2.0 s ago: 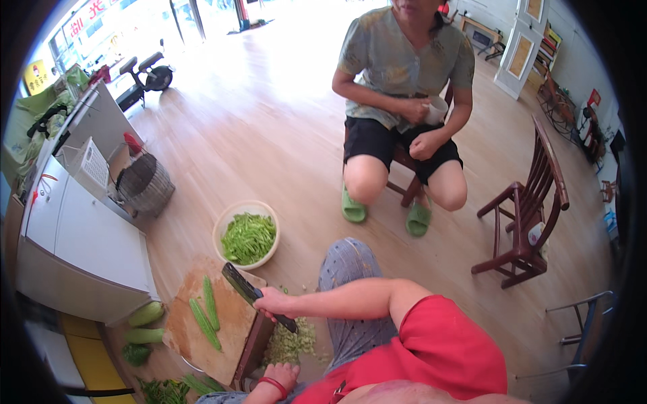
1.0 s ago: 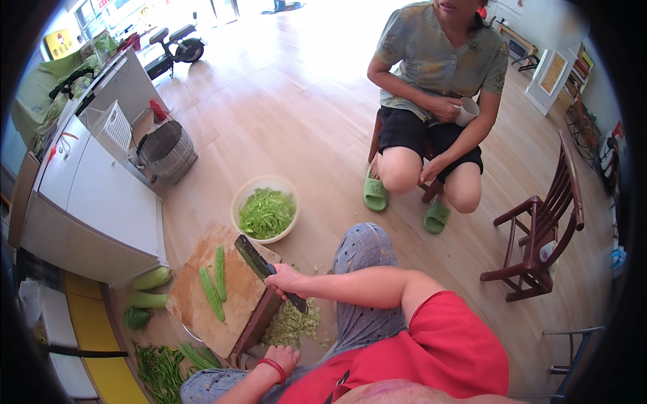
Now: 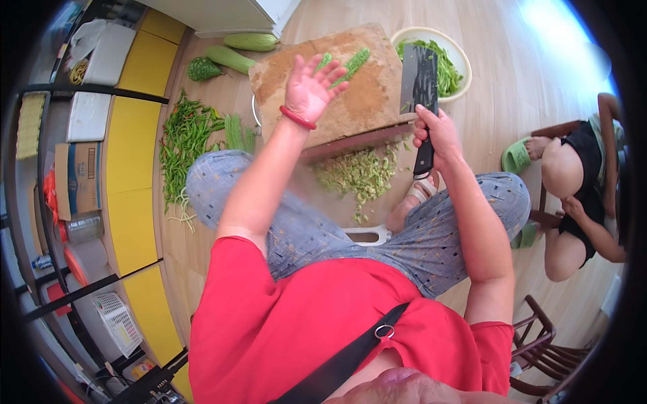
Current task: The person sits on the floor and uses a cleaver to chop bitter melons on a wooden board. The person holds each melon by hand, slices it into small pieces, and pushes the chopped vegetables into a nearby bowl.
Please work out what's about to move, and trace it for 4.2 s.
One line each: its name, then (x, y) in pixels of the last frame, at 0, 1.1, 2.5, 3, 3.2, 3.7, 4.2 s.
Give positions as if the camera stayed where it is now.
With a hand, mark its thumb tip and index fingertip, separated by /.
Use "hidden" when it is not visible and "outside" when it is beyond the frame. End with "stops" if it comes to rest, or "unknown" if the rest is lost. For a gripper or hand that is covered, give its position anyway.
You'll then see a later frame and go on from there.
black-handled cleaver: (422, 99) (398, 93) (412, 100) (408, 101) (406, 100) (409, 103) (409, 105)
left hand: (296, 57)/(324, 57) (291, 79)/(304, 81) (323, 83)/(323, 73) (322, 90)/(324, 81) (323, 91)/(324, 82) (329, 91)/(331, 81) (330, 93)/(332, 84)
right hand: (419, 108)/(423, 112) (389, 104)/(394, 108) (399, 107)/(401, 109) (395, 109)/(399, 116) (392, 111)/(397, 118) (395, 112)/(399, 120) (397, 114)/(401, 121)

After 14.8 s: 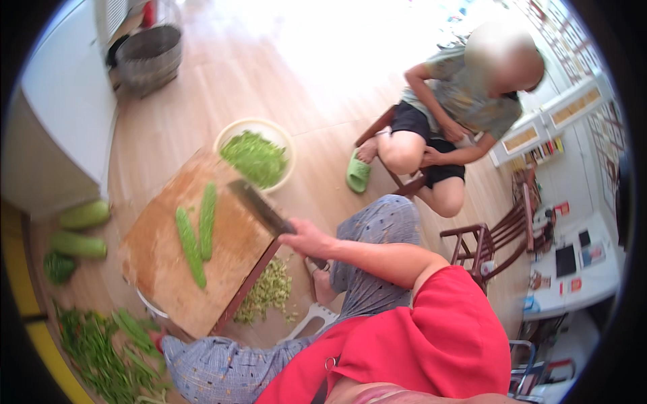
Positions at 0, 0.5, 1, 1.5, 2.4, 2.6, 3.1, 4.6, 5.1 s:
black-handled cleaver: (270, 217) (286, 237) (307, 228) (303, 234) (303, 231) (306, 228) (282, 250) (277, 282) (288, 284)
green bitter melon: (131, 329) (119, 316) (172, 263) (274, 290) (284, 294) (288, 291) (260, 299) (234, 284) (265, 290)
left hand: (159, 325)/(151, 323) (125, 317)/(120, 306) (178, 272)/(167, 253) (268, 289)/(271, 281) (269, 280)/(281, 276) (270, 277)/(284, 274) (259, 287)/(258, 281) (215, 276)/(222, 270) (249, 285)/(251, 279)
right hand: (281, 239)/(285, 237) (290, 256)/(295, 254) (306, 250)/(310, 249) (304, 252)/(308, 251) (304, 249)/(310, 249) (308, 247)/(311, 246) (310, 269)/(308, 257) (315, 296)/(308, 281) (296, 288)/(294, 283)

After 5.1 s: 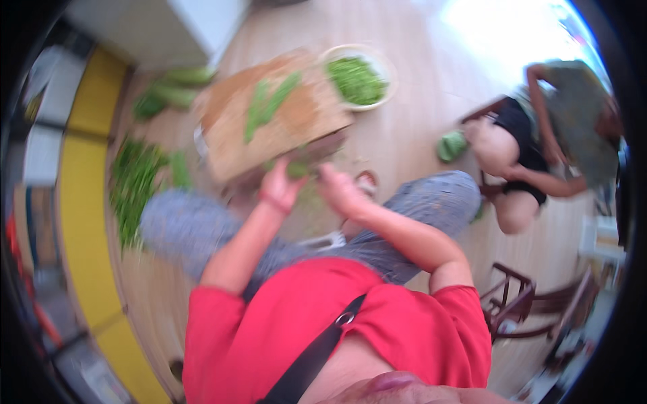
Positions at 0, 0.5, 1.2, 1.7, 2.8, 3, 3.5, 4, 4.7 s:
black-handled cleaver: (316, 174) (319, 155) (352, 136) (362, 135) (356, 138) (355, 139) (351, 139) stops
green bitter melon: (293, 169) (265, 160) (281, 138) (315, 132) (312, 182) (311, 181) (316, 179) (318, 169) (293, 149)
left hand: (283, 159)/(288, 155) (258, 144)/(268, 151) (277, 128)/(287, 126) (313, 141)/(311, 126) (305, 190)/(313, 179) (307, 191)/(315, 178) (314, 190)/(318, 174) (318, 182)/(320, 159) (291, 133)/(301, 130)
right hand: (321, 181)/(323, 177) (320, 177)/(325, 177) (357, 154)/(364, 155) (362, 154)/(365, 155) (352, 155)/(354, 157) (349, 157)/(352, 159) (347, 158)/(350, 160) stops

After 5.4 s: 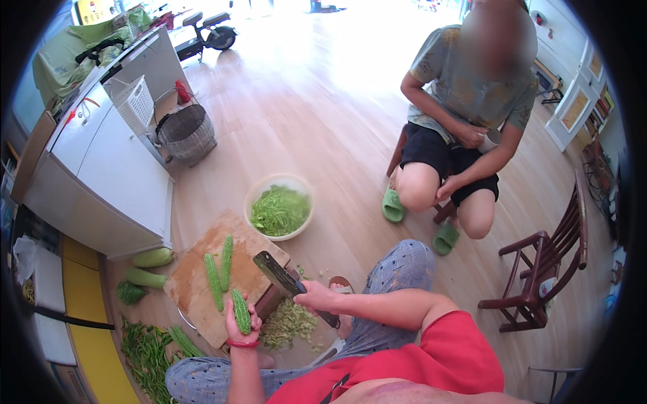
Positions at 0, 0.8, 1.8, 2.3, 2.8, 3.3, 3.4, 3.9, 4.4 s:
black-handled cleaver: (289, 284) (290, 284) (288, 282) (287, 286) (284, 284) (267, 308) (264, 311) (256, 315) (246, 315)
green bitter melon: (241, 312) (245, 311) (248, 305) (245, 309) (239, 304) (230, 292) (227, 290) (224, 294) (220, 299)
left hand: (227, 301)/(245, 297) (232, 300)/(248, 296) (235, 296)/(252, 294) (233, 300)/(248, 299) (224, 295)/(239, 300) (214, 290)/(223, 288) (213, 290)/(222, 289) (207, 294)/(214, 291) (208, 298)/(212, 298)
right hand: (295, 300)/(299, 298) (295, 301)/(301, 299) (294, 300)/(297, 298) (293, 301)/(299, 299) (293, 299)/(295, 295) (295, 321)/(290, 309) (298, 324)/(288, 310) (290, 325)/(283, 313) (282, 324)/(272, 312)

